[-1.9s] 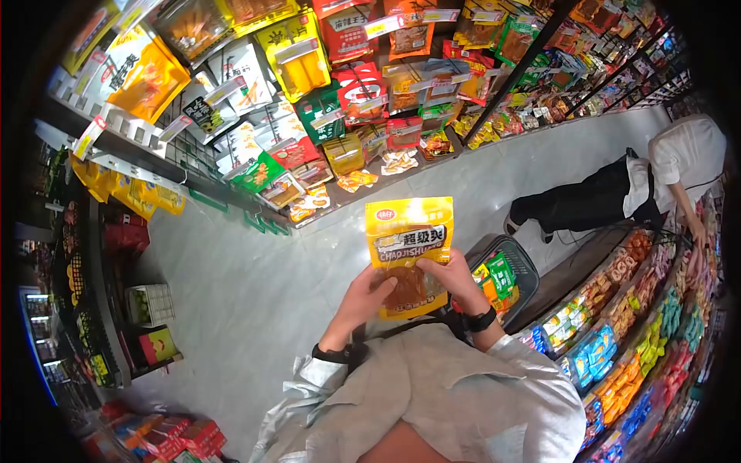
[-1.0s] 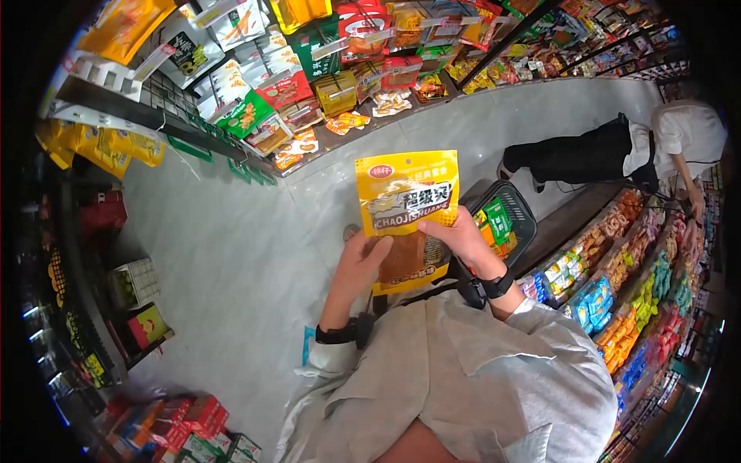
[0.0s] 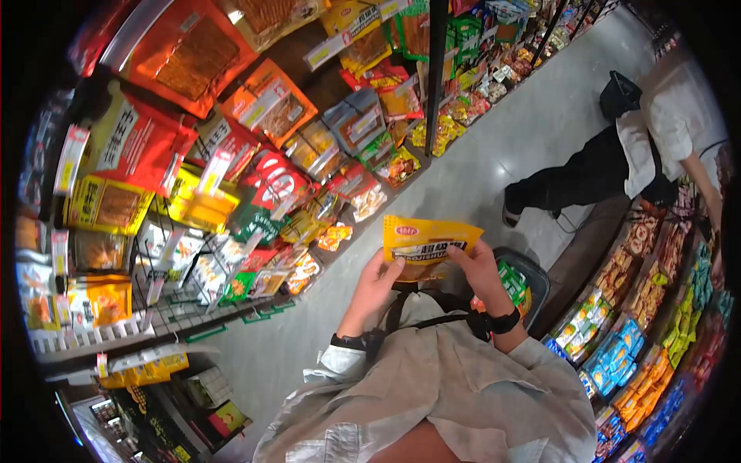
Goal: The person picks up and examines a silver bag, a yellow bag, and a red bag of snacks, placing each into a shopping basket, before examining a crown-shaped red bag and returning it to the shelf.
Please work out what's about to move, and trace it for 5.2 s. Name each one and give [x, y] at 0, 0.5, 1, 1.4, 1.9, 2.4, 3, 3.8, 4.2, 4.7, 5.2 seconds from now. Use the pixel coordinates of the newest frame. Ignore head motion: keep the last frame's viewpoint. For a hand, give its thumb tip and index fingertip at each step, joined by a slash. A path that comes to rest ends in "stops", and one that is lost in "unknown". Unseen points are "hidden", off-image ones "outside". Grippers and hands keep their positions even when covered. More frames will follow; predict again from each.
yellow Chaojishuang snack bag: [426, 249] [418, 134] [394, 52] [386, 53] [383, 51] [363, 44] [366, 31] stops
left hand: [402, 261]/[404, 247] [389, 115]/[393, 119] [378, 34]/[375, 36] [374, 34]/[374, 37] [372, 35]/[372, 39] [349, 25]/[352, 34] [365, 154]/[369, 156] [441, 347]/[446, 342] [375, 391]/[379, 389] outside unknown
right hand: [450, 248]/[445, 238] [436, 102]/[426, 104] [407, 22]/[399, 25] [401, 25]/[393, 30] [398, 17]/[393, 21] [385, 16]/[388, 11] [392, 96]/[387, 100] [385, 228]/[387, 229] [300, 297]/[305, 297] [339, 306]/[340, 307] unknown

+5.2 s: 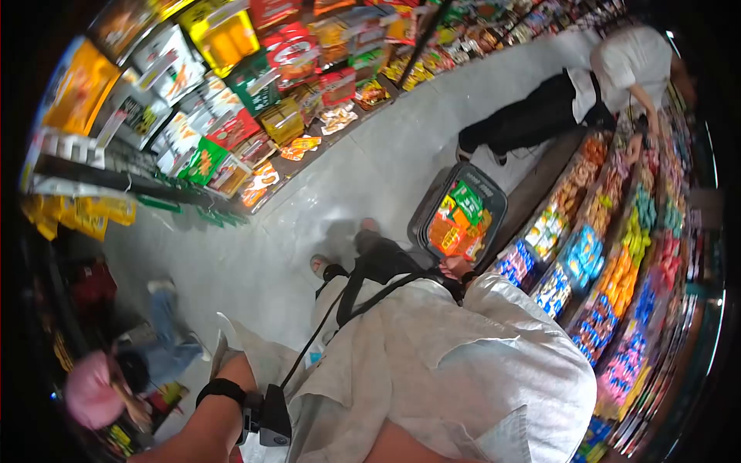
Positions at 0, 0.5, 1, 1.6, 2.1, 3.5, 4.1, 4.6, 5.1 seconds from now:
orange-red snack bag with yellow label: [454, 238] [454, 238] [451, 224] [447, 221] [470, 186] [380, 77] [274, 170] [329, 148] [390, 108]

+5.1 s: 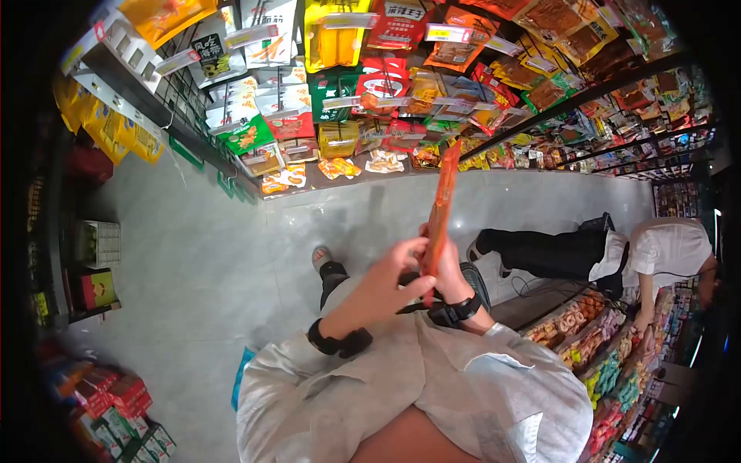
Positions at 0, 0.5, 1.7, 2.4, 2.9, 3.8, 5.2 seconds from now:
orange-red snack bag with yellow label: [440, 220] [484, 225] [425, 259] [470, 276] [477, 278] [494, 182] [516, 124]
left hand: [426, 275]/[430, 248] [461, 251]/[458, 246] [370, 279]/[373, 272] [428, 297]/[426, 287] [457, 305]/[449, 300] [451, 189]/[443, 184] [500, 127]/[493, 116]
right hand: [440, 228]/[424, 235] [509, 230]/[495, 234] [450, 276]/[448, 261] [490, 283]/[491, 266] [497, 278]/[490, 272] [516, 188]/[513, 179] [530, 138]/[525, 131]

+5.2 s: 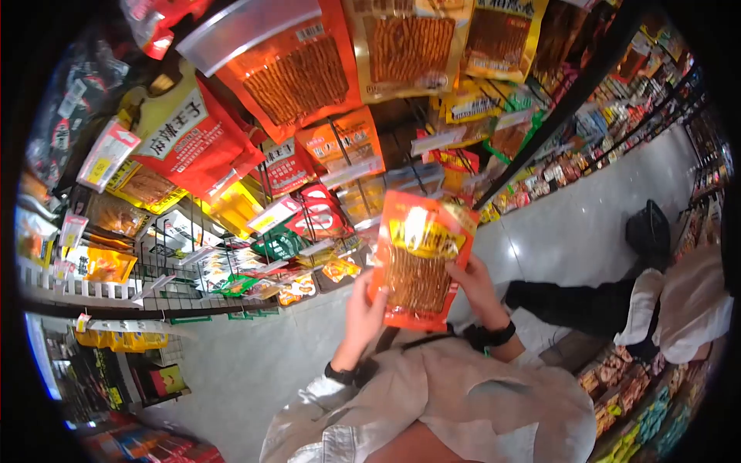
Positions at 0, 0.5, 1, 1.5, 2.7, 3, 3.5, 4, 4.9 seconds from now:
orange-red snack bag with yellow label: [421, 260] [401, 254] [385, 223] [404, 262] [299, 131] [294, 119] [299, 94] [278, 98] [317, 165]
left hand: [386, 288]/[378, 272] [373, 258]/[373, 243] [366, 247]/[362, 228] [411, 295]/[407, 287] [282, 283]/[254, 237] [288, 279]/[260, 228] [299, 212]/[270, 163] [289, 227]/[256, 178] [306, 329]/[285, 279]
right hand: [449, 267]/[447, 255] [409, 287]/[405, 249] [419, 240]/[397, 215] [436, 248]/[428, 245] [362, 130]/[364, 105] [348, 113]/[354, 85] [348, 83]/[351, 65] [319, 76]/[322, 68] [345, 178]/[351, 156]

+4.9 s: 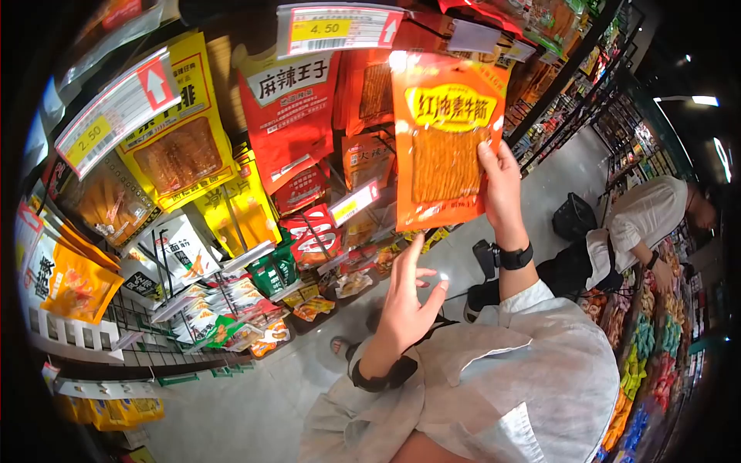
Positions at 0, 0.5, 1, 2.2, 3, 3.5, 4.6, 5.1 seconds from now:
orange-red snack bag with yellow label: [447, 141] [429, 233] [439, 298] [454, 312] [403, 336] [409, 288] [371, 123] [360, 113]
left hand: [442, 284]/[418, 239] [413, 263]/[394, 247] [422, 302]/[425, 298] [443, 353]/[448, 352] [407, 391]/[415, 381] [409, 340]/[421, 336] [414, 152]/[400, 141] [390, 131]/[373, 125]
right hand: [484, 145]/[477, 135] [464, 257]/[453, 230] [494, 305]/[465, 285] [473, 304]/[452, 305] [452, 423]/[432, 418] [474, 318]/[450, 300] [456, 108]/[446, 101] [435, 92]/[427, 86]

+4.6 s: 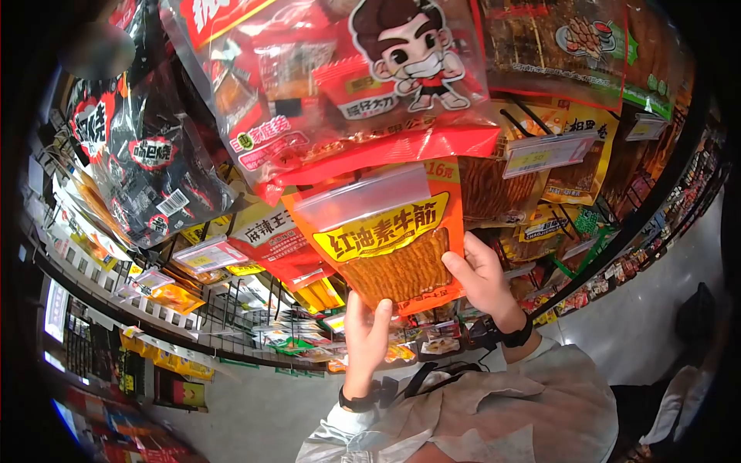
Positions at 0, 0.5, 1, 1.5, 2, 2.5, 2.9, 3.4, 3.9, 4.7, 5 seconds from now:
orange-red snack bag with yellow label: [388, 241] [385, 224] [401, 192] [424, 199] [424, 199] hidden hidden hidden hidden hidden hidden
left hand: [385, 300]/[377, 284] [374, 269]/[358, 261] [365, 295]/[329, 261] [340, 387]/[345, 379] [327, 407]/[329, 410] [303, 440]/[305, 441] [283, 456]/[288, 456] [281, 449]/[284, 450] outside outside outside
right hand: [445, 254]/[438, 240] [431, 225]/[425, 214] [433, 209]/[444, 194] [420, 366]/[421, 365] outside outside outside outside outside outside/[476, 461] outside

